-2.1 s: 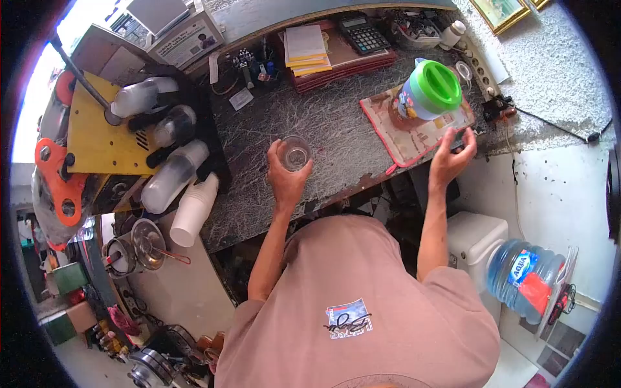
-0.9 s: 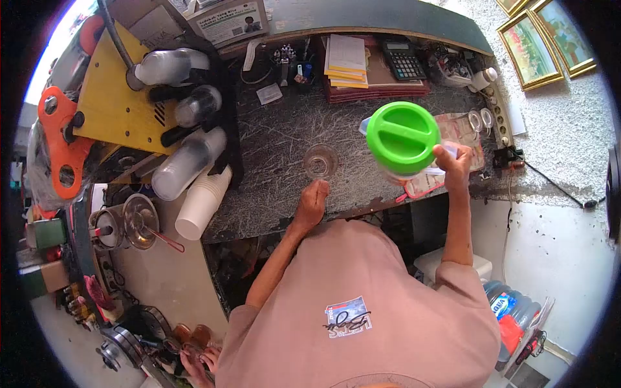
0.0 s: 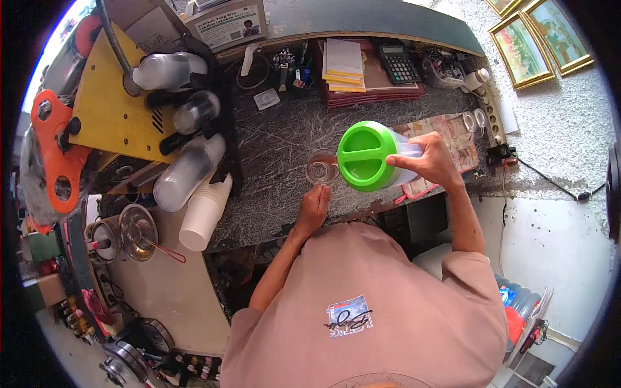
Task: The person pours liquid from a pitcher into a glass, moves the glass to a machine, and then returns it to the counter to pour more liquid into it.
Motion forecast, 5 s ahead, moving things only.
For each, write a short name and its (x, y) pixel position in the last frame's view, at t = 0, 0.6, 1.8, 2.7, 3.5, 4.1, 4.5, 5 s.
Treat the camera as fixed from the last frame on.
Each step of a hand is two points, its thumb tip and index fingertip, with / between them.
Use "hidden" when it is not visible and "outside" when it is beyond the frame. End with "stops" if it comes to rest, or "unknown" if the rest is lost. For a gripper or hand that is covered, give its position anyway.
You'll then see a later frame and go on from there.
plastic pitcher with green lid: (376, 156) (377, 158) (382, 157) (381, 157) (377, 158) (375, 161) (387, 163) (438, 145)
right hand: (390, 160)/(399, 159) (390, 162)/(402, 159) (392, 162)/(406, 160) (391, 162)/(404, 155) (386, 163)/(401, 156) (388, 168)/(400, 166) (425, 157)/(421, 172) (472, 161)/(460, 168)

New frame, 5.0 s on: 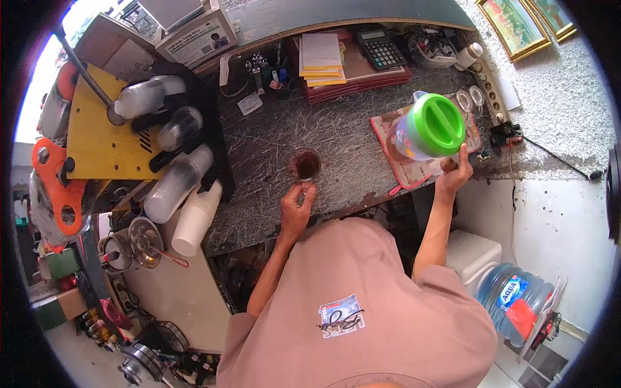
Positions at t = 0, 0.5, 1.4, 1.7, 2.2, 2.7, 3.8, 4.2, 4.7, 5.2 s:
clear glass mug: (306, 164) (304, 165) (284, 164) (248, 165) (239, 166) stops
clear glass mug: (463, 101) (463, 101) (463, 101) (463, 101) (463, 101) (463, 101) (416, 171) (312, 186) (308, 180) (307, 180)
left hand: (313, 188)/(311, 187) (313, 186)/(287, 174) (300, 171)/(270, 151) (264, 169)/(231, 153) (255, 171)/(215, 159) (309, 203)/(304, 193) (400, 210)/(365, 136) (333, 191)/(297, 165) (327, 181)/(292, 167) (315, 191)/(294, 192)
right hand: (465, 144)/(452, 153) (468, 150)/(457, 151) (292, 175)/(288, 151) (260, 175)/(255, 150) (266, 177)/(263, 144) (487, 111)/(483, 111) (461, 167)/(437, 137) (336, 177)/(326, 172) (319, 194)/(320, 168) (463, 151)/(462, 156)

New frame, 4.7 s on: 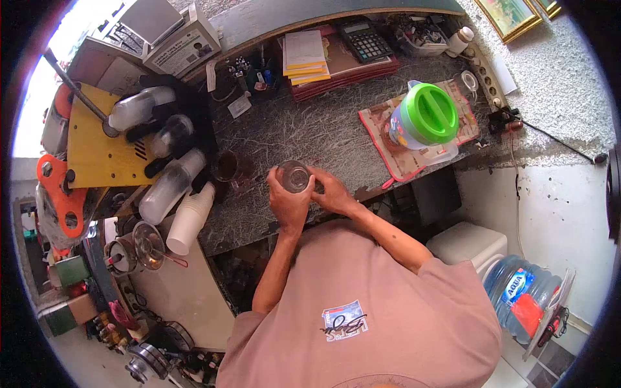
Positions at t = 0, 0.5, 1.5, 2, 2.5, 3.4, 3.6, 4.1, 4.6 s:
plastic pitcher with green lid: (423, 118) (423, 117) (341, 157) (330, 164) stops
left hand: (312, 177)/(277, 165) (301, 188)/(281, 190) (304, 199)/(307, 200) stops
right hand: (307, 191)/(307, 165) (452, 137)/(452, 143) (349, 165)/(364, 161) (318, 179)/(339, 168) (311, 180)/(334, 166) (310, 177)/(340, 159) (309, 176)/(339, 158) (309, 174)/(341, 158) (315, 175)/(342, 160)

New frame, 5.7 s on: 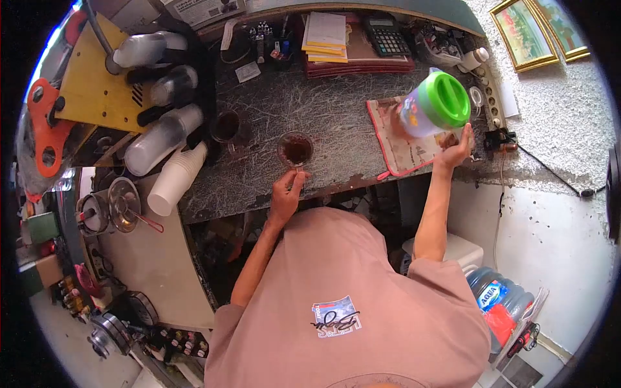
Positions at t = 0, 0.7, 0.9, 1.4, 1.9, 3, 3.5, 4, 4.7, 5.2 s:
clear glass mug: (295, 150) (295, 150) (294, 150) (296, 151) (295, 152) (211, 262) (175, 311) (169, 325) (161, 328) (160, 327)
left hand: (303, 174)/(307, 176) (300, 174)/(303, 173) (296, 176)/(296, 174) (290, 168)/(273, 143) (299, 173)/(281, 141) (230, 265)/(197, 252) (186, 309)/(165, 309) (171, 320)/(162, 326) (160, 323)/(153, 329) (159, 323)/(152, 328)
right hand: (469, 124)/(460, 122) (468, 137)/(471, 142) (438, 135)/(458, 140) (293, 169)/(299, 135) (287, 168)/(293, 142) (227, 269)/(200, 246) (186, 314)/(167, 300) (179, 322)/(162, 318) (170, 324)/(159, 318) (169, 324)/(157, 320)

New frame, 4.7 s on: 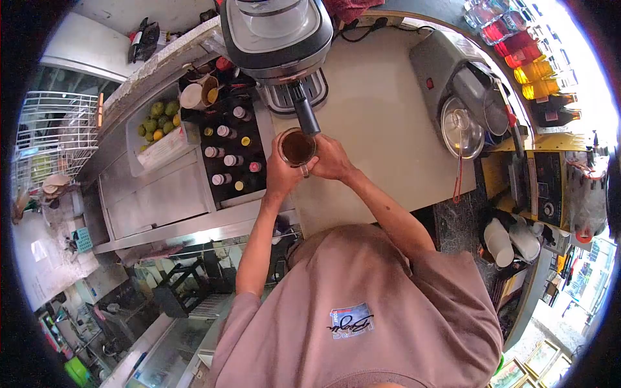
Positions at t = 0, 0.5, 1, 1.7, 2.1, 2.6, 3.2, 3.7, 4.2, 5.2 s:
clear glass mug: (491, 252) (491, 252) (491, 252) (491, 252) (491, 252) (491, 252) (491, 252) (491, 252) (492, 254) (459, 259)
left hand: (319, 159)/(292, 130) (315, 152)/(288, 126) (312, 155)/(283, 126) (307, 171)/(286, 153) (311, 169)/(289, 151) (302, 167)/(288, 146) (324, 198)/(318, 194) (426, 230)/(427, 225) (471, 277)/(479, 261) (455, 280)/(470, 247)
right hand: (303, 162)/(306, 138) (300, 158)/(301, 133) (300, 157)/(303, 133) (294, 163)/(302, 134) (296, 163)/(302, 137) (301, 159)/(308, 127) (359, 177)/(360, 169) (448, 252)/(447, 251) (490, 261)/(500, 258) (451, 263)/(470, 251)

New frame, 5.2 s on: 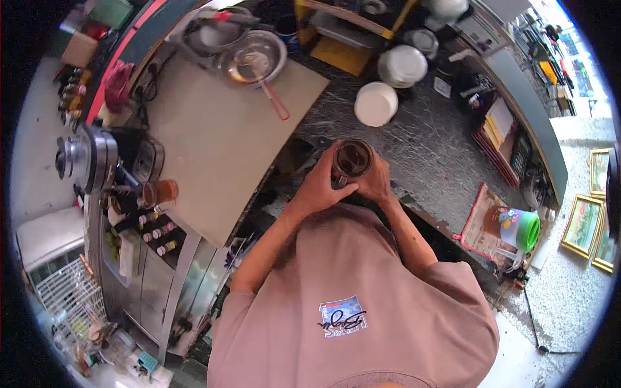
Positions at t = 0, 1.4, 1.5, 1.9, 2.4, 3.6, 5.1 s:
clear glass mug: (352, 161) (196, 208) (195, 209) (195, 209) (193, 207) (191, 208) (185, 208)
left hand: (357, 187)/(340, 140) (193, 224)/(173, 210) (195, 224)/(172, 209) (197, 225)/(175, 209) (193, 219)/(179, 206) (172, 205)/(163, 198) (198, 234)/(184, 221)
right hand: (342, 173)/(355, 142) (191, 220)/(178, 200) (188, 221)/(176, 199) (192, 218)/(176, 200) (191, 215)/(177, 199) (169, 196)/(160, 177) (197, 208)/(181, 195)

